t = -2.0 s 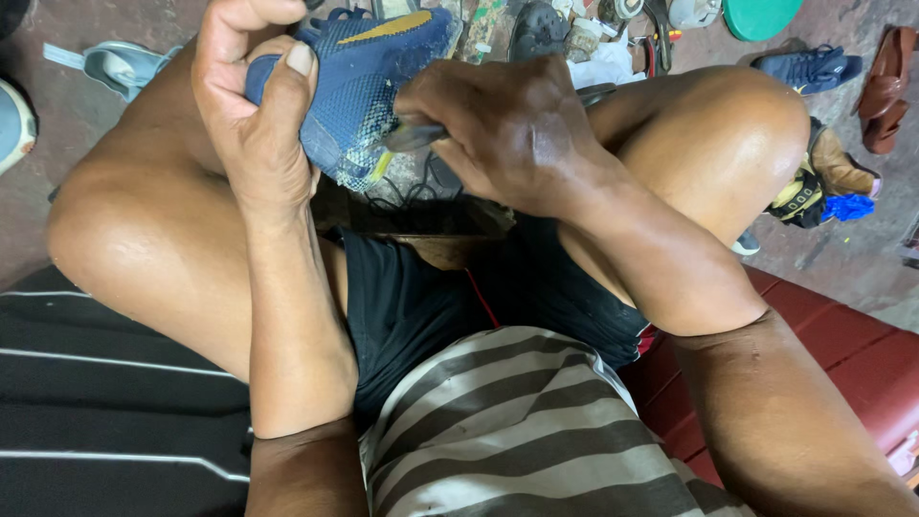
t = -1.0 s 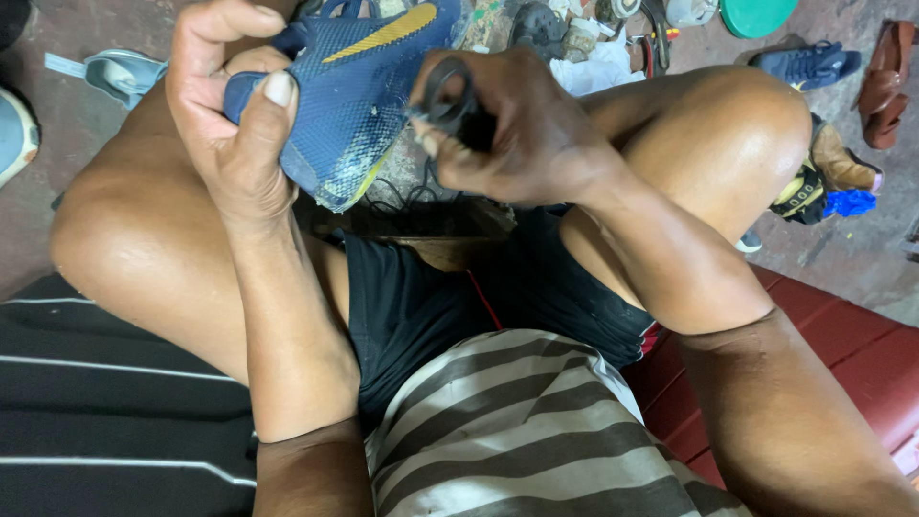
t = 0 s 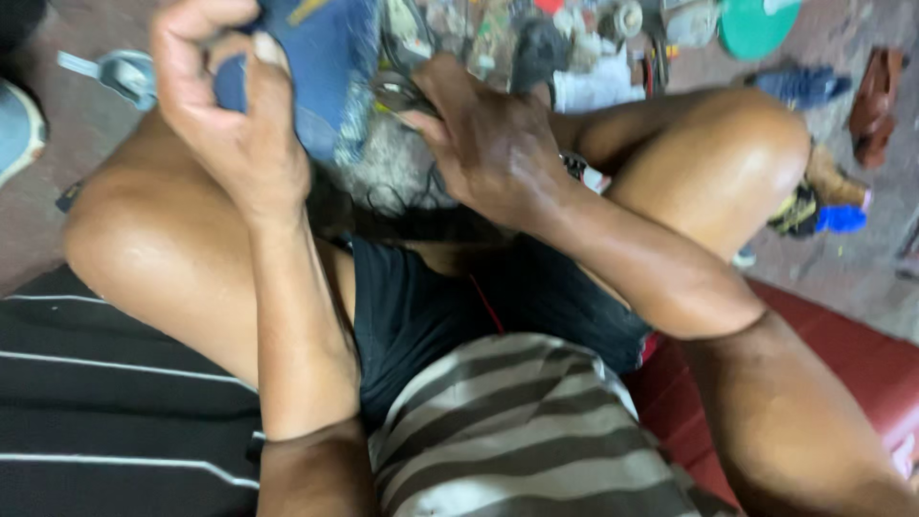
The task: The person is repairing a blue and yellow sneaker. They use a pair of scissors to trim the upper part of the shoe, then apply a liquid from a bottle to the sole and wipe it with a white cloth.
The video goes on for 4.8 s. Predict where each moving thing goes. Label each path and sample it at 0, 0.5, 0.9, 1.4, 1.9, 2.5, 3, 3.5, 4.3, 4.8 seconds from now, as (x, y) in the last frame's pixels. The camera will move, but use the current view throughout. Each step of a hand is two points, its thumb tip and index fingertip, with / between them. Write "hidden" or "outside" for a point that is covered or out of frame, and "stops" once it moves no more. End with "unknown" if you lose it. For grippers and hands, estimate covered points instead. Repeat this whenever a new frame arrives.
dark metal scissors: (402, 95) (398, 85) (402, 95) (416, 75) (418, 93) (393, 93) (398, 78) (404, 79) (381, 77) (384, 92)
left hand: (267, 54)/(240, 26) (258, 52)/(232, 25) (259, 55)/(234, 34) (269, 68)/(234, 39) (286, 55)/(257, 30) (276, 54)/(243, 28) (278, 54)/(248, 30) (273, 49)/(246, 21) (247, 51)/(229, 36) (250, 39)/(226, 21)
right hand: (398, 124)/(422, 103) (410, 121)/(424, 90) (410, 119)/(427, 89) (412, 107)/(431, 76) (428, 119)/(444, 83) (426, 150)/(408, 116) (433, 157)/(434, 134) (431, 125)/(405, 84) (404, 128)/(412, 108) (407, 122)/(411, 92)

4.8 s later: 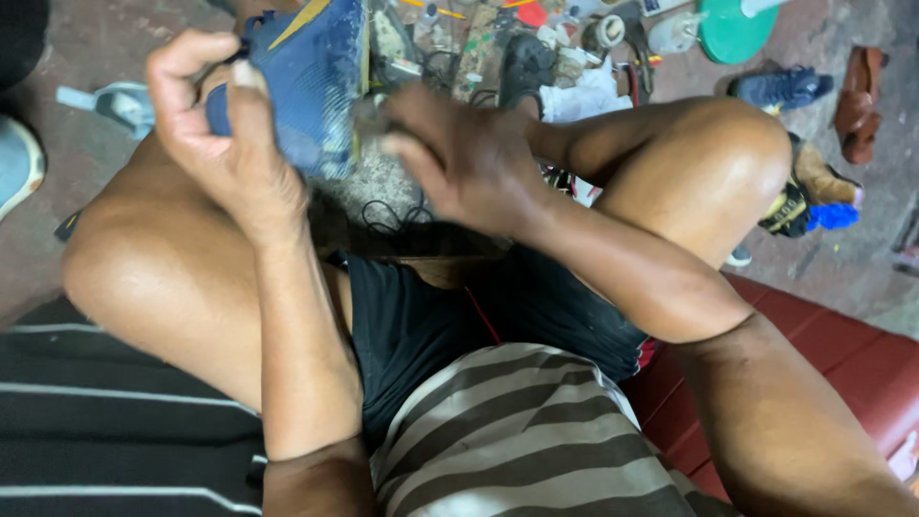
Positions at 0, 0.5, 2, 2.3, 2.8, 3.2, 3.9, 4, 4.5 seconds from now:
blue sneaker with yellow swoosh: (309, 83) (301, 84) (289, 103) (302, 105) (303, 105) (308, 106) (306, 92) stops
dark metal scissors: (373, 118) (363, 112) (354, 114) (364, 131) (365, 128) (371, 116) (402, 100) (392, 121) (385, 130)
left hand: (246, 74)/(222, 58) (224, 83)/(209, 64) (239, 59)/(220, 53) (247, 63)/(229, 54) (249, 63)/(232, 54) (252, 63)/(233, 53) (266, 73)/(235, 56) (267, 77)/(236, 61) (263, 80)/(238, 63)
right hand: (396, 146)/(399, 117) (383, 134)/(387, 98) (396, 146)/(387, 132) (395, 162)/(378, 133) (397, 149)/(403, 127) (393, 143)/(384, 117) (406, 123)/(417, 99) (405, 140)/(409, 121) (389, 150)/(399, 140)

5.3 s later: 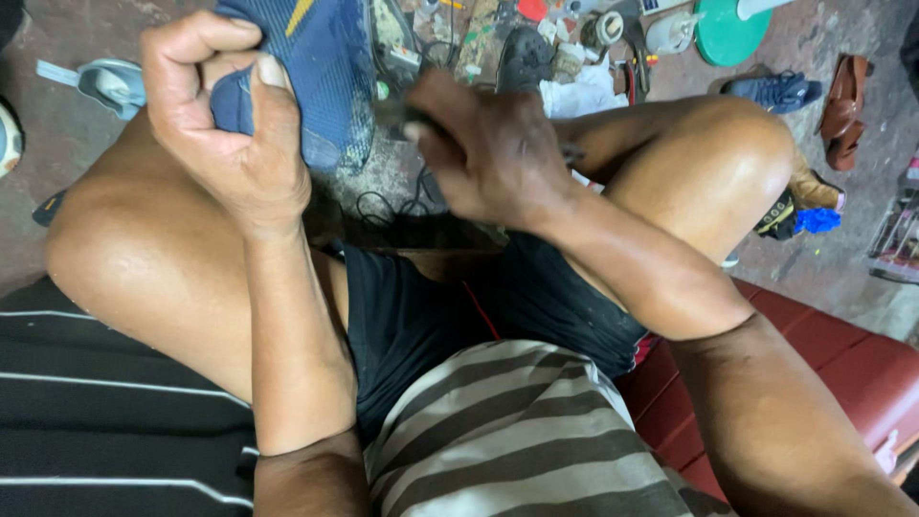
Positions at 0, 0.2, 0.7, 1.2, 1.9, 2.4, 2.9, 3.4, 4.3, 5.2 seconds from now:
blue sneaker with yellow swoosh: (316, 75) (314, 72) (310, 76) (310, 77) (307, 104) (312, 99) (321, 79) (320, 77) (342, 72) (356, 36)
dark metal scissors: (402, 115) (401, 101) (395, 106) (396, 107) (380, 132) (368, 150) (404, 91) (365, 114) (422, 71) (416, 71)
left hand: (274, 64)/(240, 43) (267, 63)/(236, 47) (250, 59)/(226, 43) (251, 61)/(239, 52) (249, 57)/(235, 47) (255, 51)/(241, 41) (265, 42)/(244, 35) (282, 36)/(253, 24) (303, 52)/(269, 23) (318, 8)/outside
right hand: (419, 130)/(425, 116) (425, 136)/(419, 121) (418, 134)/(418, 118) (415, 139)/(414, 102) (408, 144)/(402, 125) (399, 147)/(390, 122) (375, 115)/(385, 81) (388, 128)/(378, 95) (417, 102)/(422, 80) (439, 96)/(447, 63)

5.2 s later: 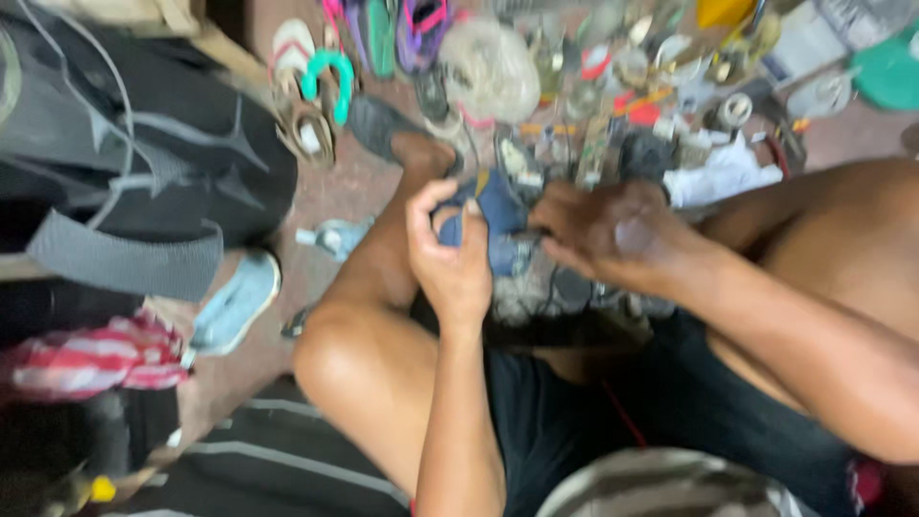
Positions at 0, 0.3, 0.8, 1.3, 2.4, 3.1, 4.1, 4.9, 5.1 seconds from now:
blue sneaker with yellow swoosh: (492, 220) (506, 223) (508, 231) (501, 232) (488, 219) (481, 213) (499, 230) (486, 229) (485, 233)
dark metal scissors: (534, 234) (561, 223) (562, 233) (538, 243) (555, 219) (534, 221) (539, 218) (525, 196) (524, 197)
left hand: (469, 208)/(450, 190) (485, 207)/(469, 190) (484, 205)/(469, 188) (483, 208)/(466, 191) (467, 214)/(449, 194) (412, 241)/(402, 216) (524, 242)/(513, 216) (490, 209)/(486, 206) (481, 212)/(485, 202)
right hand: (552, 248)/(556, 226) (557, 245)/(554, 215) (563, 245)/(543, 219) (565, 253)/(552, 234) (549, 241)/(549, 224) (544, 248)/(526, 214) (552, 233)/(546, 213) (529, 214)/(543, 192) (532, 215)/(542, 192)

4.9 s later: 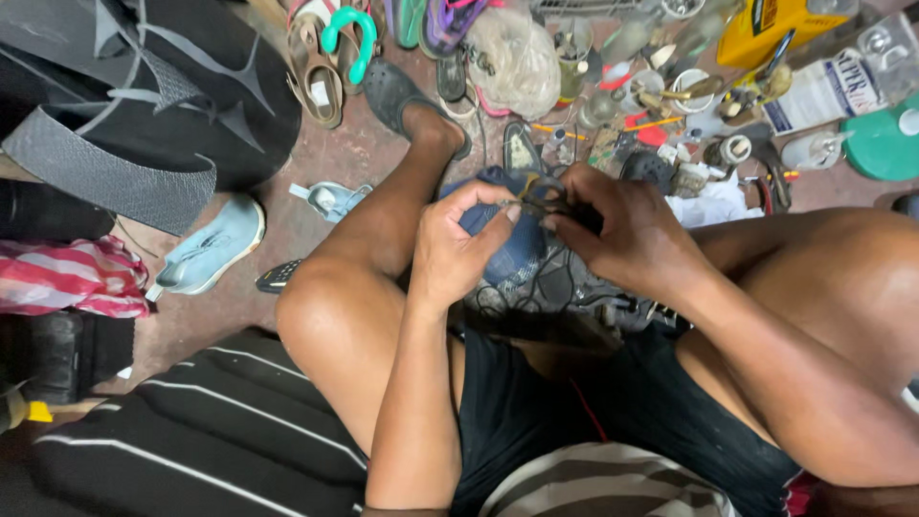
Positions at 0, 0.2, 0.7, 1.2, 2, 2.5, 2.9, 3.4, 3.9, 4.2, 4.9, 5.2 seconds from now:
blue sneaker with yellow swoosh: (505, 233) (503, 236) (509, 216) (518, 207) (515, 176) (508, 175) (512, 202) (510, 182) (506, 205) (507, 207) stops
dark metal scissors: (553, 205) (552, 206) (588, 194) (578, 235) (591, 182) (571, 214) (570, 223) (574, 194) (561, 209) (556, 212) (553, 218) (551, 221)
left hand: (514, 213)/(510, 208) (504, 215)/(510, 204) (473, 222)/(477, 213) (479, 205)/(470, 210) (502, 166)/(494, 182) (505, 166)/(497, 184) (496, 164)/(493, 180) (494, 157)/(470, 124) (483, 161)/(463, 140) (485, 162)/(465, 141) (480, 164)/(464, 147) (478, 166)/(462, 149)
right hand: (554, 225)/(572, 205) (557, 227)/(571, 205) (575, 215)/(581, 199) (559, 246)/(569, 218) (583, 211)/(594, 191) (573, 230)/(576, 212) (571, 232)/(574, 214) (562, 211)/(569, 210) (561, 225)/(567, 211) (564, 231)/(567, 207) (563, 232)/(570, 212) (559, 237)/(561, 218)

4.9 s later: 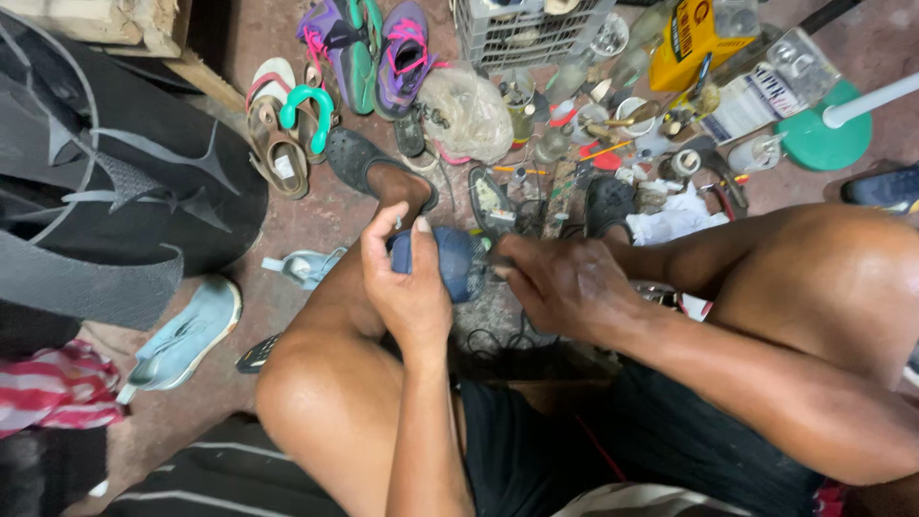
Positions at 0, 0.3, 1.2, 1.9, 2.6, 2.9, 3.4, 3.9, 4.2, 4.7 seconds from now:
blue sneaker with yellow swoosh: (449, 263) (448, 262) (447, 262) (446, 251) (446, 240) (445, 235) (441, 238) (443, 238) (435, 239) (454, 238)
dark metal scissors: (498, 261) (496, 264) (496, 255) (496, 266) (496, 254) (503, 246) (510, 258) (518, 255) (500, 252) (510, 257)
left hand: (420, 221)/(403, 207) (418, 224)/(401, 209) (415, 220)/(399, 207) (411, 220)/(397, 205) (410, 218)/(393, 204) (408, 226)/(393, 208) (400, 234)/(385, 214) (402, 242)/(390, 220) (391, 238)/(380, 217) (405, 229)/(398, 212)
right hand: (509, 274)/(512, 253) (506, 278)/(505, 261) (503, 268)/(506, 256) (501, 278)/(499, 252) (509, 272)/(504, 254) (509, 263)/(506, 243) (503, 271)/(505, 253) (504, 285)/(508, 252) (492, 278)/(500, 238) (499, 276)/(511, 251)

